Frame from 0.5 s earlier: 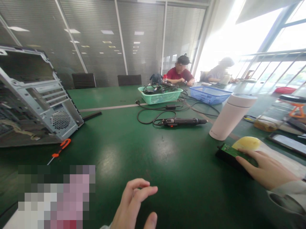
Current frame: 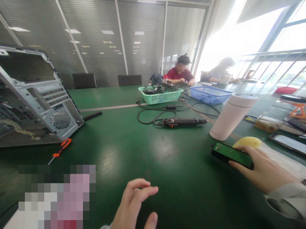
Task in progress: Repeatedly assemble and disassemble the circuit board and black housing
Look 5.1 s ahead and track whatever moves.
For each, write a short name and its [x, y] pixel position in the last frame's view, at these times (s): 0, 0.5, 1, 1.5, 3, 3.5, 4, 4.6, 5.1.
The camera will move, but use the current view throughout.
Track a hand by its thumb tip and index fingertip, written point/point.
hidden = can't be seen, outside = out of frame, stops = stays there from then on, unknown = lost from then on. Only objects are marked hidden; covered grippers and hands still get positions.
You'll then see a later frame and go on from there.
green circuit board with display: [233, 153] [173, 186] [165, 192] [167, 193] [163, 193] [161, 197] [149, 184] [136, 183] [137, 184]
black housing: [231, 158] [172, 180] [170, 193] [174, 194] [181, 195] [183, 197] [175, 196] [174, 187] [187, 172]
right hand: [231, 158]/[234, 150] [186, 188]/[171, 173] [177, 198]/[170, 178] [176, 193]/[174, 175] [178, 206]/[173, 178] [177, 203]/[173, 182] [181, 205]/[175, 171] [180, 181]/[177, 166] [192, 171]/[172, 177]

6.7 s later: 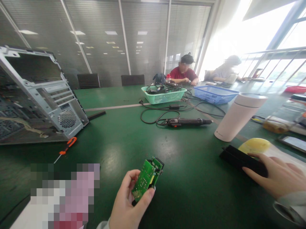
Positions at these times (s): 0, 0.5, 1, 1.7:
green circuit board with display: [147, 180] [149, 180] [148, 186] [162, 204]
black housing: [243, 161] [242, 161] [248, 164] [248, 164]
left hand: [150, 186]/[143, 176] [150, 191]/[143, 179] [150, 193]/[146, 182] [165, 227]/[154, 194]
right hand: [243, 164]/[244, 158] [241, 162]/[245, 151] [204, 169]/[199, 153] outside/[158, 194]

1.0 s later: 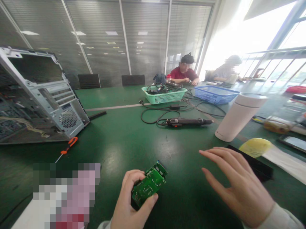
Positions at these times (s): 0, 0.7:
green circuit board with display: [149, 185] [163, 204]
left hand: [150, 192]/[146, 182] [165, 226]/[155, 193]
right hand: [204, 169]/[199, 153] outside/[159, 193]

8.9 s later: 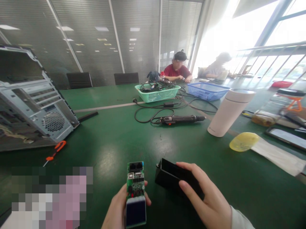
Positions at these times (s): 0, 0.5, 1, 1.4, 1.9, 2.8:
green circuit board with display: [136, 193] [139, 194] [139, 193] [139, 194] [138, 194] [141, 196]
black housing: [176, 178] [182, 185] [173, 185] [206, 153] [220, 151] [222, 152]
left hand: [131, 183]/[145, 186] [137, 187]/[147, 190] [137, 184]/[147, 188] [134, 182]/[148, 189] stops
right hand: [181, 180]/[176, 166] [183, 172]/[166, 183] [183, 183]/[164, 177] [205, 154]/[205, 142] [223, 151]/[225, 140] [182, 189]/[167, 177]

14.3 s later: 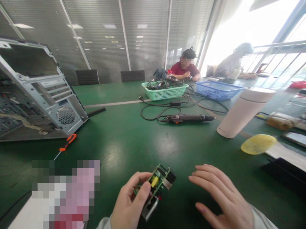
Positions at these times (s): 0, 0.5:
green circuit board with display: [156, 190] [168, 203]
left hand: [149, 181]/[154, 180] [171, 223]/[163, 191]
right hand: [195, 199]/[188, 179] outside/[164, 183]

